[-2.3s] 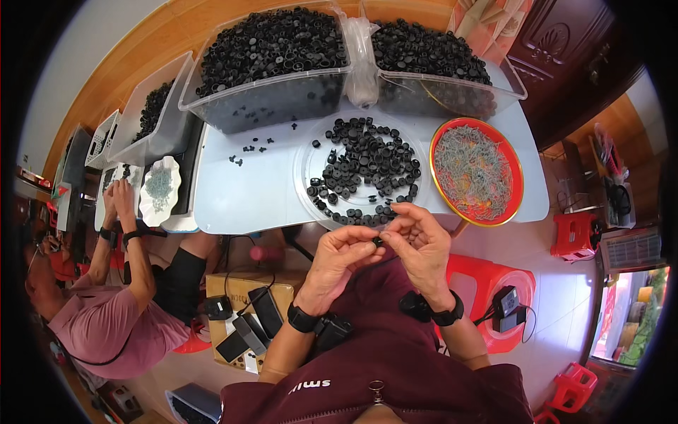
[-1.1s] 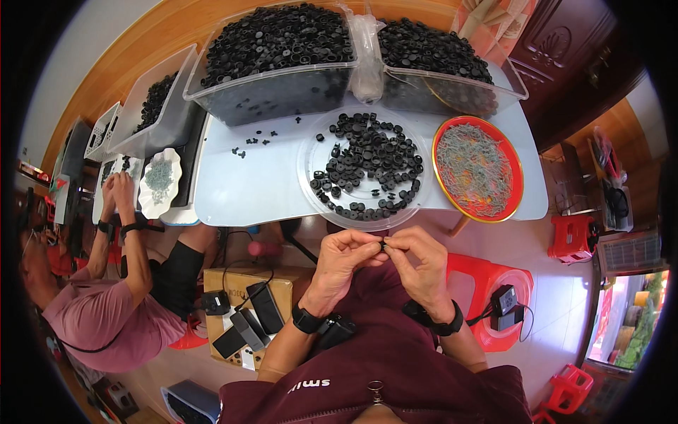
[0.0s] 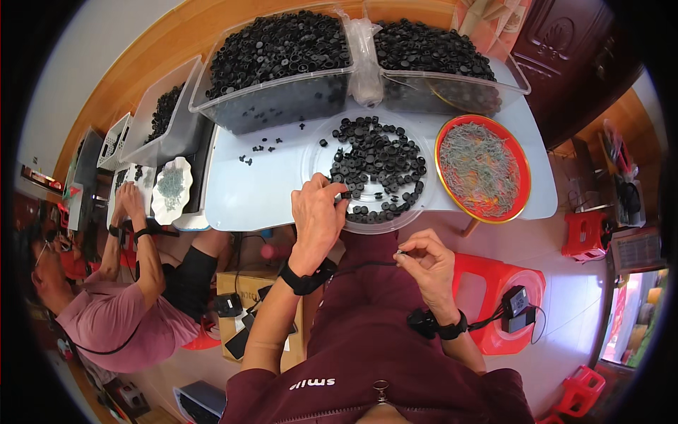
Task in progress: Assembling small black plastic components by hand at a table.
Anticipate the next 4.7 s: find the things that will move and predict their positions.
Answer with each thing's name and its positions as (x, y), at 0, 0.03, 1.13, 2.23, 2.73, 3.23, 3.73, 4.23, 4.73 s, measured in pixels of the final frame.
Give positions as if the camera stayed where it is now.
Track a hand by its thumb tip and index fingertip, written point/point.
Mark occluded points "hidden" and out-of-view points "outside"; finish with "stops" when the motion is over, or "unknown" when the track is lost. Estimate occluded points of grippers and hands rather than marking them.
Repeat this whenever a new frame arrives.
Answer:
small black plastic insert with metal pin: (399, 253) (400, 254) (401, 255) (389, 250) (375, 246) (373, 243) (375, 246) (378, 253) (379, 253)
round black plastic cap: (345, 195) (346, 195) (265, 164) (350, 238) (367, 243) (370, 241) (373, 245) (376, 252) (377, 252)
left hand: (344, 202)/(341, 190) (343, 202)/(342, 190) (251, 165)/(249, 154) (338, 238)/(351, 227) (353, 242)/(366, 230) (358, 243)/(369, 229) (364, 251)/(370, 234) (364, 254)/(372, 238) (365, 255)/(373, 240)
right hand: (400, 256)/(402, 248) (399, 256)/(401, 249) (399, 256)/(401, 249) (393, 257)/(393, 238) (380, 250)/(382, 239) (381, 250)/(383, 238) (381, 252)/(387, 244) (384, 261)/(388, 257) (382, 264)/(383, 258)

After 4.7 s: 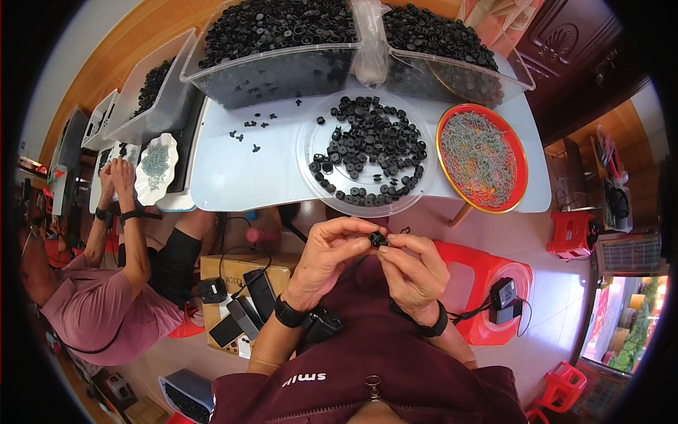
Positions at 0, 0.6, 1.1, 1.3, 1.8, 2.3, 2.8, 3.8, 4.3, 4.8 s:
round black plastic cap: (377, 240) (378, 242) (378, 241) (377, 240) (377, 238) (385, 230) (399, 201) hidden hidden hidden
left hand: (365, 243)/(374, 226) (366, 244)/(376, 229) (368, 245)/(376, 231) (368, 245)/(377, 231) (371, 243)/(376, 234) (375, 235)/(387, 223) (377, 231)/(380, 199) (352, 225)/(362, 215) (349, 222)/(358, 213) (342, 216)/(349, 204)
right hand: (382, 252)/(385, 246) (385, 251)/(389, 248) (382, 252)/(388, 248) (384, 250)/(386, 246) (379, 248)/(386, 238) (383, 239)/(394, 236) (401, 210)/(404, 197) (380, 167)/(382, 154) (379, 170)/(381, 156) (377, 171)/(377, 162)

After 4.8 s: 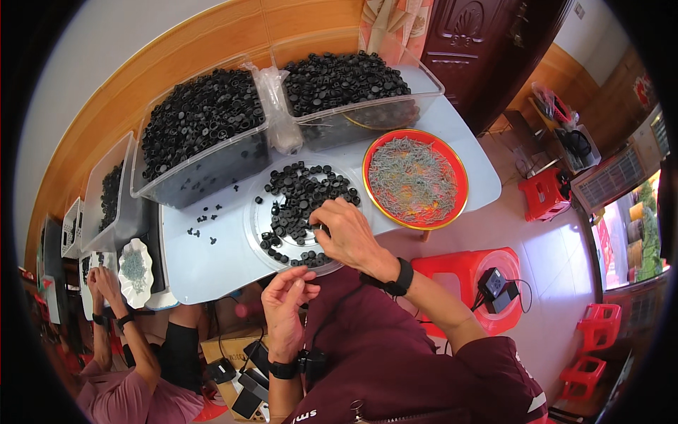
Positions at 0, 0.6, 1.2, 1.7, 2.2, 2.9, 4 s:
small black plastic insert: (316, 226) (310, 266) (309, 267) (310, 267) (310, 267) (322, 280) (325, 285)
thin metal pin: hidden hidden hidden hidden (416, 193) (328, 281) (330, 285)
right hand: (320, 230)/(317, 222) (399, 216)/(399, 204) (421, 193)/(419, 191) (423, 184)/(424, 189) (428, 181)/(426, 183) (336, 279)/(329, 271) (340, 284)/(338, 281)

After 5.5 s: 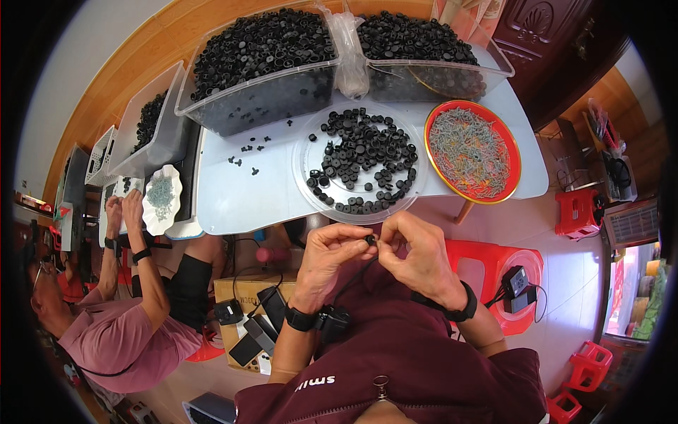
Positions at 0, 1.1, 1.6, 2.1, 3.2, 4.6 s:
small black plastic insert: (371, 240) (373, 242) (375, 245) (376, 243) (376, 243) (403, 235)
thin metal pin: hidden hidden hidden hidden (385, 246) (401, 233)
left hand: (361, 244)/(366, 229) (367, 246)/(371, 233) (371, 251)/(373, 236) (369, 248)/(373, 233) (368, 248)/(372, 235) (328, 189)/(322, 179)
right hand: (385, 244)/(390, 236) (385, 245)/(387, 239) (387, 247)/(385, 235) (389, 248)/(387, 240) (389, 255)/(392, 238) (399, 240)/(404, 229)

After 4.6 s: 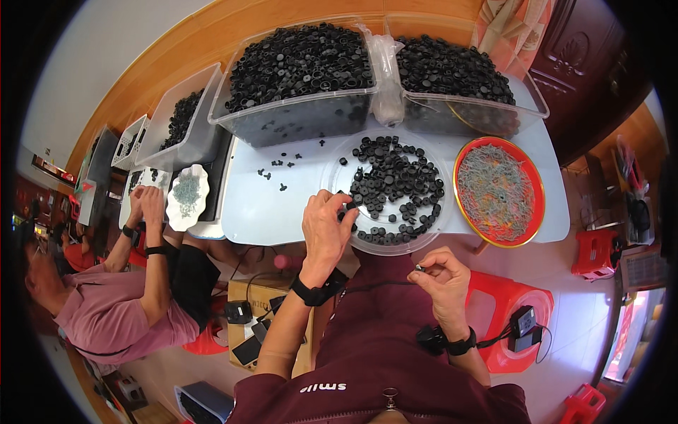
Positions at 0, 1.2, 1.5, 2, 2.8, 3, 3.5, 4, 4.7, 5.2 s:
small black plastic insert: (420, 268) (391, 268) (388, 264) (393, 269) (395, 275) hidden hidden hidden hidden hidden
round black plastic cap: (345, 209) (387, 264) (385, 263) (391, 268) (394, 274) (392, 273) (393, 267) (400, 263) (403, 208) hidden
left hand: (353, 213)/(348, 202) (374, 260)/(385, 252) (375, 261)/(384, 252) (382, 269)/(389, 255) (388, 277)/(395, 265) (388, 277)/(397, 265) (388, 269)/(394, 260) (390, 265)/(401, 253) (373, 259)/(382, 248) (366, 249)/(371, 236)
right hand: (414, 272)/(421, 263) (397, 274)/(397, 260) (396, 271)/(396, 259) (396, 275)/(402, 268) (397, 283)/(402, 277) (398, 280)/(402, 271) (397, 274)/(401, 266) (400, 267)/(407, 261) (409, 216)/(408, 211) (391, 234)/(396, 226)

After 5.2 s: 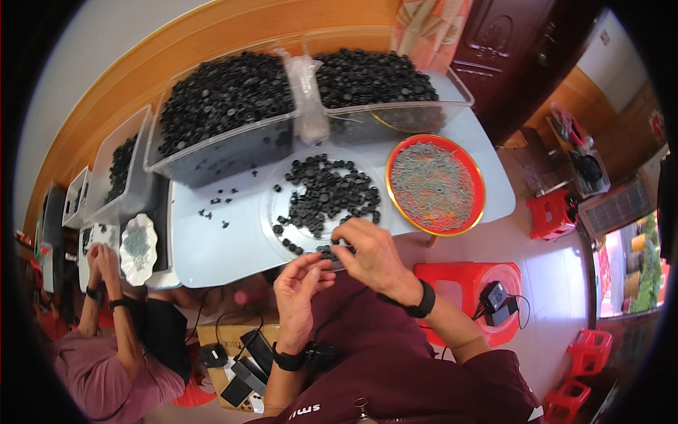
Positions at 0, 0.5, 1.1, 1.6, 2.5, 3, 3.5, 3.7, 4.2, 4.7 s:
small black plastic insert: (335, 243) (335, 262) (328, 262) (332, 266) (338, 273) (341, 272) (346, 271) (356, 264) (370, 266) (373, 269)
thin metal pin: hidden hidden hidden (443, 189) hidden hidden (348, 270) (356, 262) (370, 265) (372, 268)
left hand: (317, 268)/(319, 254) (331, 265)/(328, 258) (326, 264)/(324, 256) unknown
right hand: (337, 248)/(340, 239) (354, 263)/(355, 254) (438, 202)/(440, 198) (442, 202)/(441, 186) (348, 269)/(345, 263) (350, 273)/(349, 265) (349, 272)/(349, 265) (358, 269)/(358, 259) (366, 271)/(369, 262) (369, 274)/(371, 265)

